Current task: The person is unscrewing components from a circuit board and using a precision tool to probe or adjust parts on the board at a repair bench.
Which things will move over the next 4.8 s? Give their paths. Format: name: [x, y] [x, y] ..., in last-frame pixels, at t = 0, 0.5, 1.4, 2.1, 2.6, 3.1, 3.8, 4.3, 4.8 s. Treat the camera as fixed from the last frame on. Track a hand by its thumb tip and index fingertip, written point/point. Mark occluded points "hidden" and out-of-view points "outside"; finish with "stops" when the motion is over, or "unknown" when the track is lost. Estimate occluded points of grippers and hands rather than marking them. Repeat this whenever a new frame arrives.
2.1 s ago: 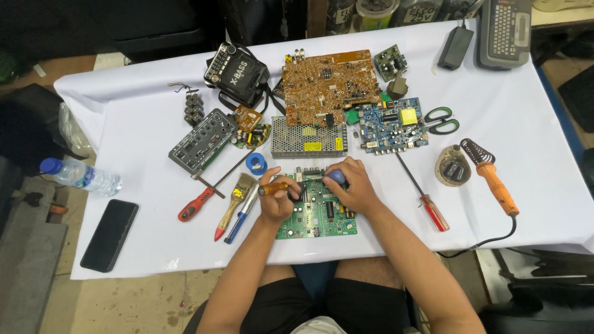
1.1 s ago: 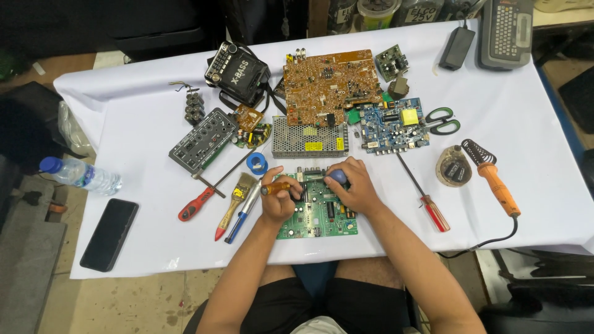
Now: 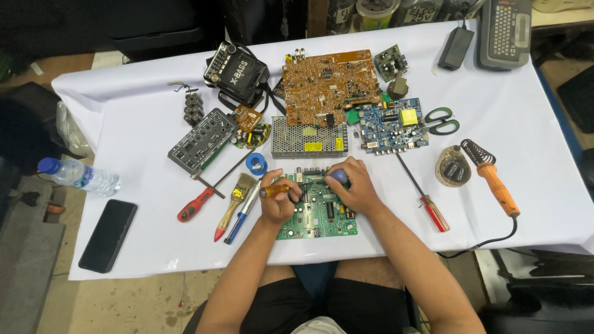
amber-handled screwdriver: [279, 190] [279, 190] [279, 190] [276, 188] [275, 189] [273, 186] [241, 218] [247, 234] [251, 235]
blue-handled screwdriver: [338, 176] [336, 179] [338, 176] [335, 177] [335, 181] [336, 180] [345, 173] [325, 217] [319, 217]
left hand: [281, 197]/[282, 171] [281, 198]/[283, 172] [279, 199]/[283, 172] [275, 197]/[279, 170] [272, 196]/[277, 170] [269, 193]/[277, 166] [240, 214]/[248, 204] [243, 233]/[255, 232] [252, 240]/[260, 232]
right hand: [327, 178]/[329, 176] [326, 179]/[328, 178] [328, 176]/[329, 176] [326, 179]/[326, 175] [325, 183]/[328, 181] [326, 182]/[328, 180] [334, 175]/[339, 167] [313, 217]/[321, 210] [309, 216]/[313, 211]

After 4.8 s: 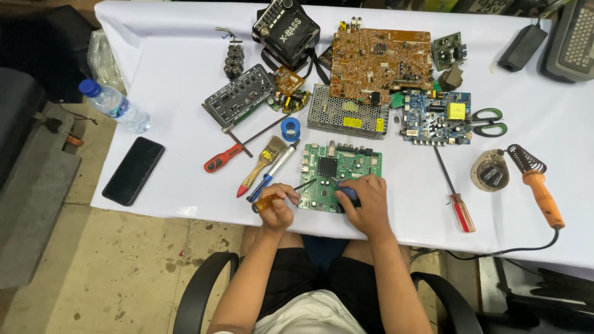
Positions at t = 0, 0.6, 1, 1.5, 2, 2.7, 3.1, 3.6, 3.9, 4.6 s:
amber-handled screwdriver: [276, 198] [273, 198] [270, 197] [274, 194] [283, 197] [282, 196] [283, 190] [283, 189] [275, 199] [271, 209]
blue-handled screwdriver: [347, 193] [357, 196] [360, 193] [366, 189] [362, 190] [361, 185] [352, 183] [360, 182] [362, 184] [321, 197]
left hand: [277, 202]/[285, 197] [270, 205]/[281, 198] [265, 204]/[277, 195] [271, 199]/[282, 189] [283, 204]/[291, 191] [282, 202]/[293, 190] [284, 194]/[289, 182] [287, 192]/[292, 177] [275, 204]/[281, 189] [271, 214]/[276, 201]
right hand: [338, 190]/[342, 186] [346, 189]/[349, 190] [350, 185]/[352, 185] [356, 181]/[359, 180] [352, 183]/[354, 182] [350, 182]/[359, 175] [341, 183]/[349, 174] [349, 180]/[357, 172] [351, 181]/[362, 174] [313, 197]/[315, 191]

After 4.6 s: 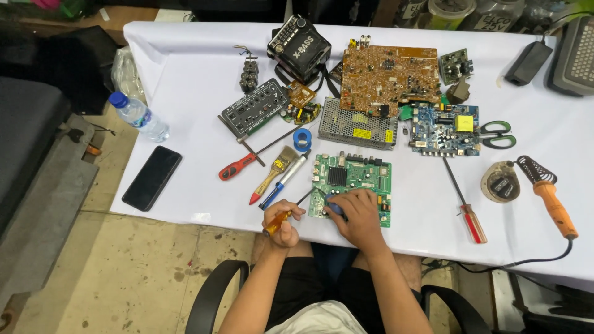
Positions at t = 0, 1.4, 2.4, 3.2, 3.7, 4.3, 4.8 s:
amber-handled screwdriver: [285, 217] [284, 217] [282, 206] [277, 211] [276, 210] stops
left hand: [285, 222]/[289, 210] [285, 223]/[291, 208] [280, 209]/[289, 200] [270, 216]/[281, 205] [269, 215]/[280, 203] [266, 215]/[277, 203] [264, 215]/[274, 202]
right hand: [325, 207]/[328, 201] [327, 206]/[330, 195] [329, 198]/[332, 189] [329, 199]/[330, 190] [329, 201]/[330, 193] [328, 202]/[328, 196] [329, 199]/[329, 187]

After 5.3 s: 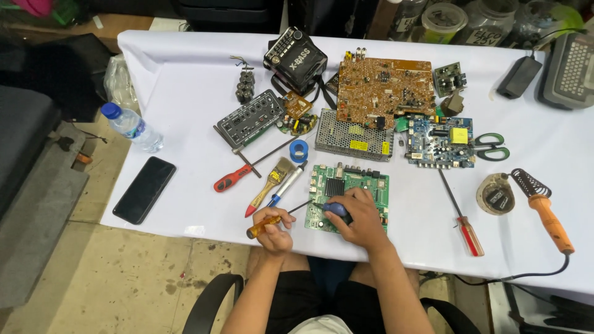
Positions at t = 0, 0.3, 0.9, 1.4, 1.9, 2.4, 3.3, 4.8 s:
amber-handled screwdriver: [272, 223] [272, 224] [271, 223] [271, 224] [272, 224] [272, 223] [321, 214] [323, 215]
blue-handled screwdriver: [334, 209] [335, 210] [336, 212] [333, 211] [334, 212] [342, 209] [403, 216] [399, 218]
left hand: [265, 227]/[275, 214] [265, 227]/[276, 215] [264, 228]/[274, 214] [262, 232]/[272, 217] [265, 231]/[274, 216] [266, 230]/[275, 215] [314, 211]/[326, 208] [315, 214]/[328, 209]
right hand: [327, 213]/[329, 203] [328, 213]/[330, 203] [329, 216]/[331, 205] [329, 215]/[329, 205] [327, 214]/[328, 205] [334, 213]/[337, 202] [391, 208]/[393, 212] [387, 211]/[390, 214]

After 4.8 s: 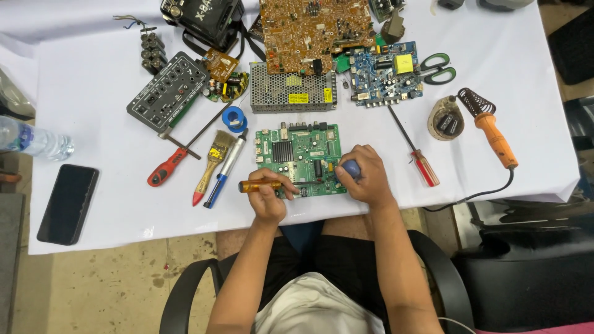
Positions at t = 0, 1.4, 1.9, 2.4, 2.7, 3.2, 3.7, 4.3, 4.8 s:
amber-handled screwdriver: [270, 186] [273, 185] [273, 186] [267, 185] [273, 176] [278, 172] stops
blue-handled screwdriver: [349, 170] [353, 170] [355, 170] [359, 161] [350, 153] [342, 153] stops
left hand: [260, 187]/[275, 177] [264, 188]/[279, 178] [261, 189]/[278, 177] [255, 192]/[270, 175] [266, 187]/[276, 165] [275, 179]/[283, 157] stops
right hand: [335, 165]/[340, 167] [339, 165]/[344, 169] [339, 164]/[344, 169] [349, 155]/[351, 155] [338, 155]/[343, 143] [331, 158]/[336, 144] stops

